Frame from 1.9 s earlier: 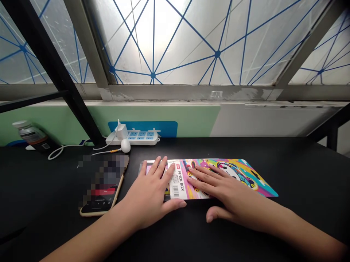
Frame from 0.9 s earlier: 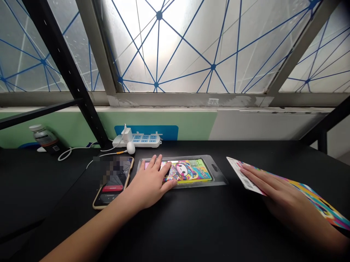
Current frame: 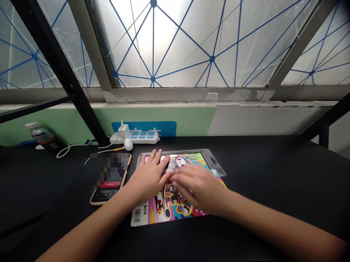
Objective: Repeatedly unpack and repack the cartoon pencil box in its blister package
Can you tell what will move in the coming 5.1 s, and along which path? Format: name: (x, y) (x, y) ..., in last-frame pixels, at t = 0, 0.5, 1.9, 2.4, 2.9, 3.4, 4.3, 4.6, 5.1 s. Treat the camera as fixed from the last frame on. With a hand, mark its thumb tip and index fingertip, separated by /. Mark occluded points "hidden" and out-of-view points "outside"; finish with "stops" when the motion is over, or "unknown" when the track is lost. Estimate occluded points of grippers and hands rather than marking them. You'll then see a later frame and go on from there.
green cartoon pencil box: (176, 165) (177, 164) (195, 202) (196, 205) (197, 201) (199, 206) (194, 202) (193, 202) (191, 199)
left hand: (172, 171)/(169, 157) (173, 171)/(170, 157) (160, 221)/(157, 184) (162, 222)/(146, 175) (163, 216)/(148, 184) (161, 208)/(159, 199) (164, 223)/(149, 176) (165, 222)/(152, 180) (155, 219)/(151, 183)
right hand: (175, 184)/(172, 186) (191, 170)/(190, 158) (225, 219)/(217, 192) (223, 169)/(218, 171) (240, 220)/(222, 187) (225, 188)/(218, 177) (185, 187)/(185, 186) (190, 189)/(190, 183) outside/(221, 212)

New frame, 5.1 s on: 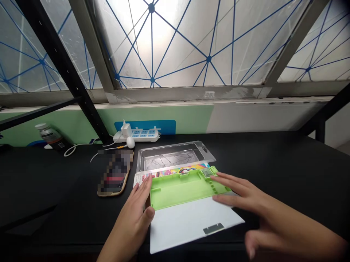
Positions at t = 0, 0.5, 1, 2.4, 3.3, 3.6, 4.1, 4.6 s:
colorful cartoon backing card: (179, 183) (179, 183) (179, 183) (179, 183) (184, 193) (193, 198) (227, 173) (236, 169)
green cartoon pencil box: (189, 188) (188, 187) (189, 190) (175, 156) (169, 154) (168, 153) (169, 165) (170, 166)
left hand: (156, 205)/(152, 176) (159, 200)/(150, 174) (155, 207)/(146, 173) (163, 166)/(157, 150) (169, 164)/(164, 151) (168, 164)/(165, 150) (171, 168)/(169, 159) (170, 169)/(170, 158)
right hand: (241, 246)/(215, 199) (234, 217)/(221, 175) (221, 192)/(218, 170) (198, 167)/(194, 151) (187, 187)/(188, 175) (190, 181)/(201, 178) (214, 157)/(216, 156) (216, 158)/(222, 161)

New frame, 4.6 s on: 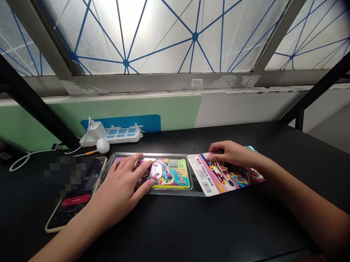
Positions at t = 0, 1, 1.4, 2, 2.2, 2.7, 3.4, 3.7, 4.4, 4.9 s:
colorful cartoon backing card: (229, 171) (221, 177) (212, 175) (182, 178) (187, 181) (171, 176) (169, 186) (165, 168) (173, 174) (172, 175)
clear plastic blister tray: (156, 175) (176, 181) (178, 181) (180, 181) (186, 184) (171, 169) (169, 179) (165, 173) (172, 176) hidden
green cartoon pencil box: (151, 174) (171, 180) (171, 180) (171, 174) (171, 173) (171, 168) (169, 177) (165, 174) (173, 175) hidden
left hand: (151, 179)/(152, 163) (145, 171)/(149, 156) (121, 159)/(135, 146) (145, 174)/(146, 150) (149, 177)/(147, 154) (139, 177)/(139, 183) (153, 192)/(153, 162) (156, 194)/(156, 159) (146, 180)/(152, 169) (154, 196)/(161, 176)
right hand: (205, 158)/(212, 159) (199, 162)/(202, 161) (197, 168)/(192, 153) (176, 173)/(176, 157) (192, 171)/(194, 161) (203, 172)/(204, 177) (185, 195)/(179, 166) (186, 184)/(185, 149) (192, 178)/(184, 163) (184, 191)/(175, 178)

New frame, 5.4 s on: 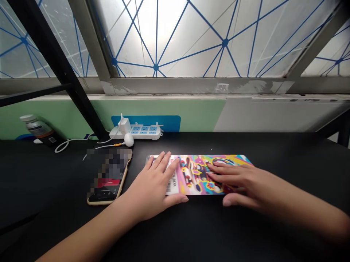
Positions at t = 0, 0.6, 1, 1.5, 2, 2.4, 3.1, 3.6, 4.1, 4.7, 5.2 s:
colorful cartoon backing card: (201, 175) (236, 176) (237, 173) (299, 186) (190, 205) (187, 195) stops
clear plastic blister tray: hidden (191, 175) (186, 173) (178, 165) (184, 162) stops
green cartoon pencil box: hidden (186, 174) (181, 170) (174, 165) (179, 162) (179, 162) (180, 163) (193, 174) (195, 213) (205, 214) (200, 205)
left hand: (188, 199)/(178, 161) (184, 197)/(174, 160) (168, 174)/(164, 158) (166, 170)/(161, 154) (170, 166)/(168, 152) (173, 173)/(167, 154) (171, 169)/(167, 150) (169, 184)/(170, 168) (160, 229)/(153, 194) (158, 231)/(147, 183) (157, 221)/(153, 191)
right hand: (223, 200)/(207, 176) (220, 204)/(200, 175) (227, 189)/(203, 172) (274, 190)/(263, 170) (164, 233)/(156, 206) (178, 199)/(172, 196) (194, 171)/(193, 154) (225, 182)/(224, 169) (231, 229)/(226, 211) (239, 168)/(232, 171) (249, 229)/(234, 188)

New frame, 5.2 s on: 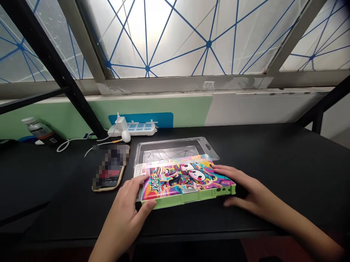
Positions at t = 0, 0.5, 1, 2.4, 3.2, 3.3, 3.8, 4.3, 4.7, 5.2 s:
colorful cartoon backing card: (177, 177) (177, 177) (177, 177) (177, 177) (177, 177) (177, 177) (177, 177) (177, 177) (185, 181) (188, 201)
clear plastic blister tray: (176, 151) (176, 151) (176, 151) (176, 151) (176, 151) (176, 151) (176, 151) (177, 150) (173, 147) (170, 145)
green cartoon pencil box: (187, 184) (186, 188) (182, 185) (184, 181) (181, 169) (180, 152) (174, 147) (174, 150) (169, 147) (166, 146)
left hand: (152, 197)/(149, 176) (152, 193)/(146, 173) (157, 203)/(144, 166) (148, 196)/(144, 170) (156, 182)/(140, 149) (159, 167)/(144, 135) (158, 156)/(149, 139) (173, 162)/(168, 144) (167, 156)/(163, 143) (163, 153)/(161, 143)
right hand: (225, 199)/(215, 170) (213, 171)/(210, 165) (179, 171)/(180, 175) (227, 205)/(213, 174) (220, 180)/(215, 158) (214, 163)/(209, 144) (198, 154)/(196, 142) (188, 190)/(178, 176) (183, 207)/(177, 185) (183, 179)/(191, 174)

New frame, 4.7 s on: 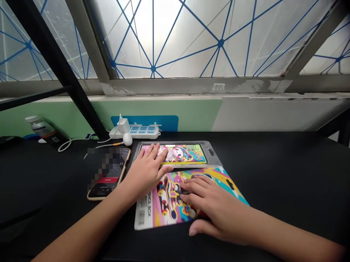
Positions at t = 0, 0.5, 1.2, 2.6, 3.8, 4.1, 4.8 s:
colorful cartoon backing card: (190, 196) (193, 221) (239, 179) (242, 181) (195, 172) (196, 172) (190, 162)
clear plastic blister tray: (177, 155) (175, 153) (176, 165) (189, 175) hidden hidden (193, 162)
green cartoon pencil box: (173, 154) (170, 152) (169, 165) (181, 173) hidden hidden hidden
left hand: (170, 165)/(167, 149) (166, 161)/(164, 149) (168, 167)/(168, 155) (178, 173)/(177, 156) (154, 152)/(153, 137) (155, 157)/(151, 140) (141, 139)/(144, 138)
right hand: (188, 231)/(181, 200) (188, 194)/(197, 188) (218, 158)/(219, 159) (211, 159)/(218, 164) (182, 161)/(182, 149) (217, 161)/(214, 155) (220, 163)/(229, 161)

